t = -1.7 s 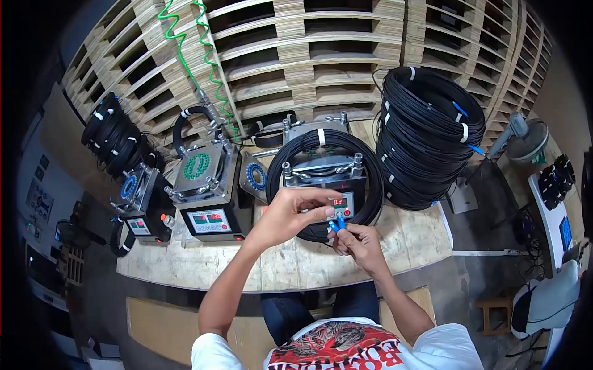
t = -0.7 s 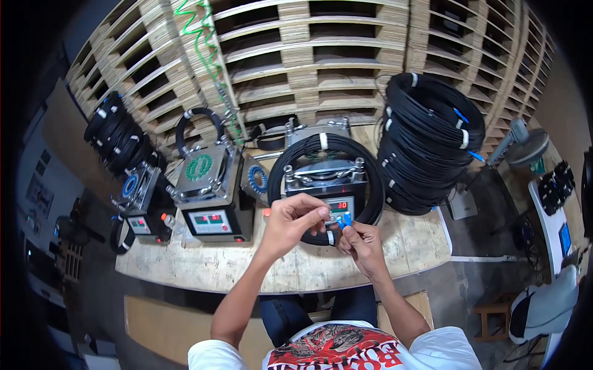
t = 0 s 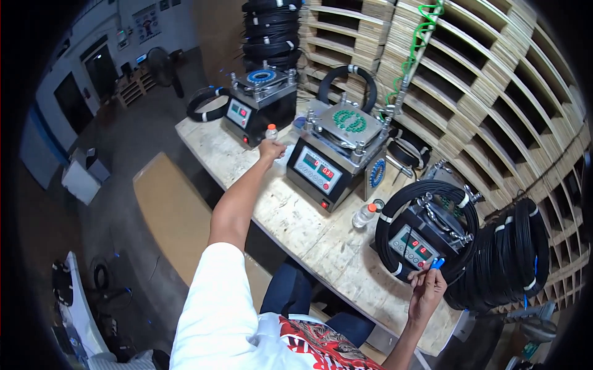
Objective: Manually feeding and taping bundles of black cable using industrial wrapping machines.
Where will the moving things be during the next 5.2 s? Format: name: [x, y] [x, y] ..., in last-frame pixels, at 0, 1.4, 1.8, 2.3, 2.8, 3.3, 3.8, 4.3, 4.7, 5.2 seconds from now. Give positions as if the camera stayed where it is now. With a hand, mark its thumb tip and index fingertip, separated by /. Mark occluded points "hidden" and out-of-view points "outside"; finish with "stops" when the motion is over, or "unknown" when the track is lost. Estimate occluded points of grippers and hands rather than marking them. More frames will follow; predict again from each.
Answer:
black cable coil with blue connectors: [427, 231] [445, 237] [440, 233] [446, 234] [430, 230] [435, 232] [436, 232] [437, 235] [427, 230] [427, 230]
left hand: [286, 146]/[284, 147] [431, 242]/[433, 238] [406, 251]/[407, 249] [435, 273]/[435, 274] [433, 278]/[436, 279] [419, 293]/[421, 292] [383, 226]/[396, 233] [405, 145]/[412, 153] [429, 147]/[432, 150] [448, 163]/[449, 162]
right hand: [434, 269]/[422, 268] [429, 259]/[430, 248] [436, 260]/[430, 255] [469, 257]/[461, 253] [474, 253]/[478, 250] [460, 263]/[452, 265] [468, 269]/[461, 263] [497, 228]/[494, 223] [485, 200]/[483, 196] [463, 194]/[463, 190]

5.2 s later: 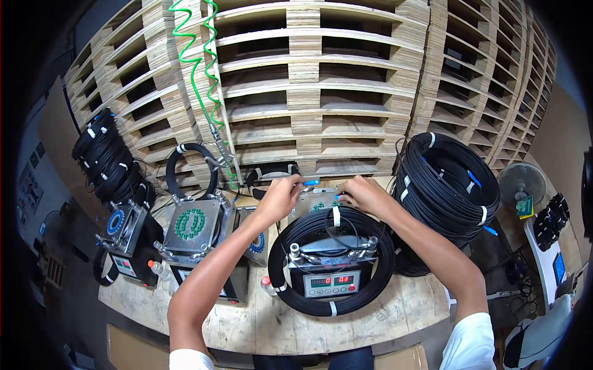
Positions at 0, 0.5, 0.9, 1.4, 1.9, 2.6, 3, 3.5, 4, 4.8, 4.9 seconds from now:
left hand: [301, 186]/[303, 182] [300, 186]/[301, 182] [299, 189]/[297, 186] [309, 193]/[307, 188] [314, 192]/[312, 189] [318, 199]/[319, 197] [320, 201]/[320, 197] [332, 187]/[331, 186] [341, 189]/[331, 193] stops
right hand: [342, 197]/[340, 193] [347, 200]/[347, 198] [333, 195]/[333, 195] [337, 205]/[336, 197] [338, 203]/[337, 197] [340, 203]/[339, 197] [337, 200]/[339, 196] [340, 179]/[345, 176] [357, 173]/[359, 174] [347, 173]/[347, 175] [355, 175]/[351, 173]

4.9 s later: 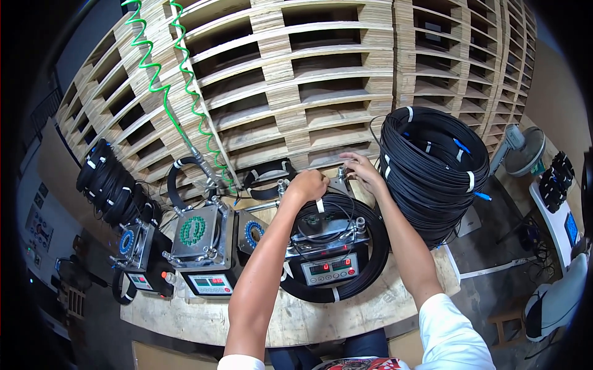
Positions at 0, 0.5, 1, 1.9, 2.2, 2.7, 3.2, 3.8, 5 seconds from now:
left hand: [325, 179]/[323, 183] [333, 172]/[326, 177] [305, 179]/[295, 174] [279, 175]/[281, 176] [277, 183]/[264, 175] [304, 258]/[303, 240] [276, 247]/[273, 243] [282, 250]/[276, 248] [277, 244]/[269, 229]
right hand: [343, 162]/[340, 160] [348, 158]/[346, 151] [365, 182]/[361, 172] [368, 185]/[364, 175] [364, 186]/[360, 175] [364, 184]/[359, 172] [366, 187]/[360, 175] [372, 204]/[368, 190] [373, 228]/[376, 227]

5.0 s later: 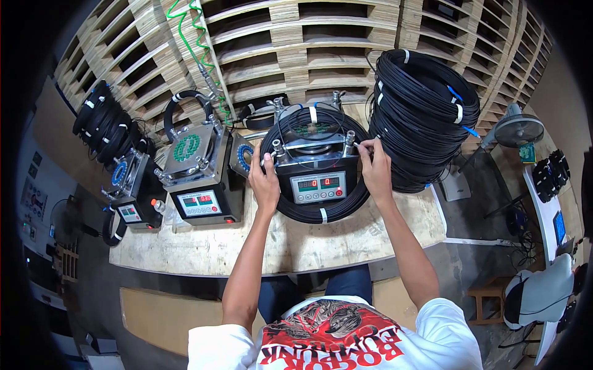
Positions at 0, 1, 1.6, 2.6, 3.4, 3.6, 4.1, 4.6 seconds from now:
left hand: [266, 155]/[259, 144] [266, 156]/[261, 146] [266, 156]/[261, 144] [270, 157]/[259, 146] [270, 167]/[267, 164] [262, 147]/[258, 161] [271, 99]/[272, 110] [282, 110]/[273, 102]
right hand: [361, 147]/[364, 147] [353, 162]/[360, 155] [336, 195]/[336, 185] [379, 147]/[374, 149] [359, 147]/[364, 150] [362, 124]/[368, 131] [339, 94]/[340, 99] [344, 95]/[345, 90]

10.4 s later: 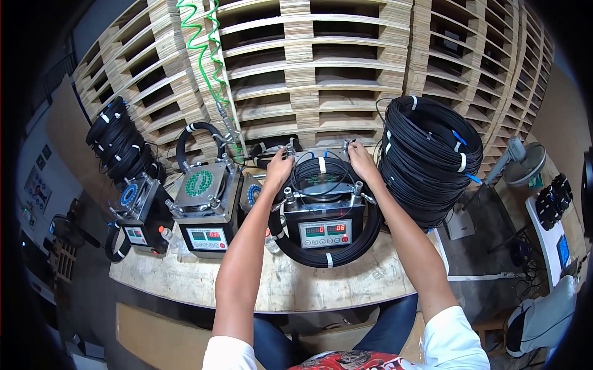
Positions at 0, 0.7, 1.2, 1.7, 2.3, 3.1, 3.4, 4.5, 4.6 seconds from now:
left hand: [292, 158]/[283, 146] [283, 144]/[277, 144] [281, 140]/[282, 144] [280, 140]/[283, 146] [283, 138]/[290, 147] [284, 141]/[290, 148] [286, 142]/[293, 150] [279, 142]/[285, 150] [278, 142]/[284, 149]
right hand: [349, 146]/[350, 147] [354, 138]/[351, 141] [358, 135]/[357, 132] [355, 133]/[351, 133] [357, 133]/[354, 136] [353, 136]/[347, 140] [359, 134]/[350, 141] [356, 136]/[352, 137] [358, 136]/[353, 137]

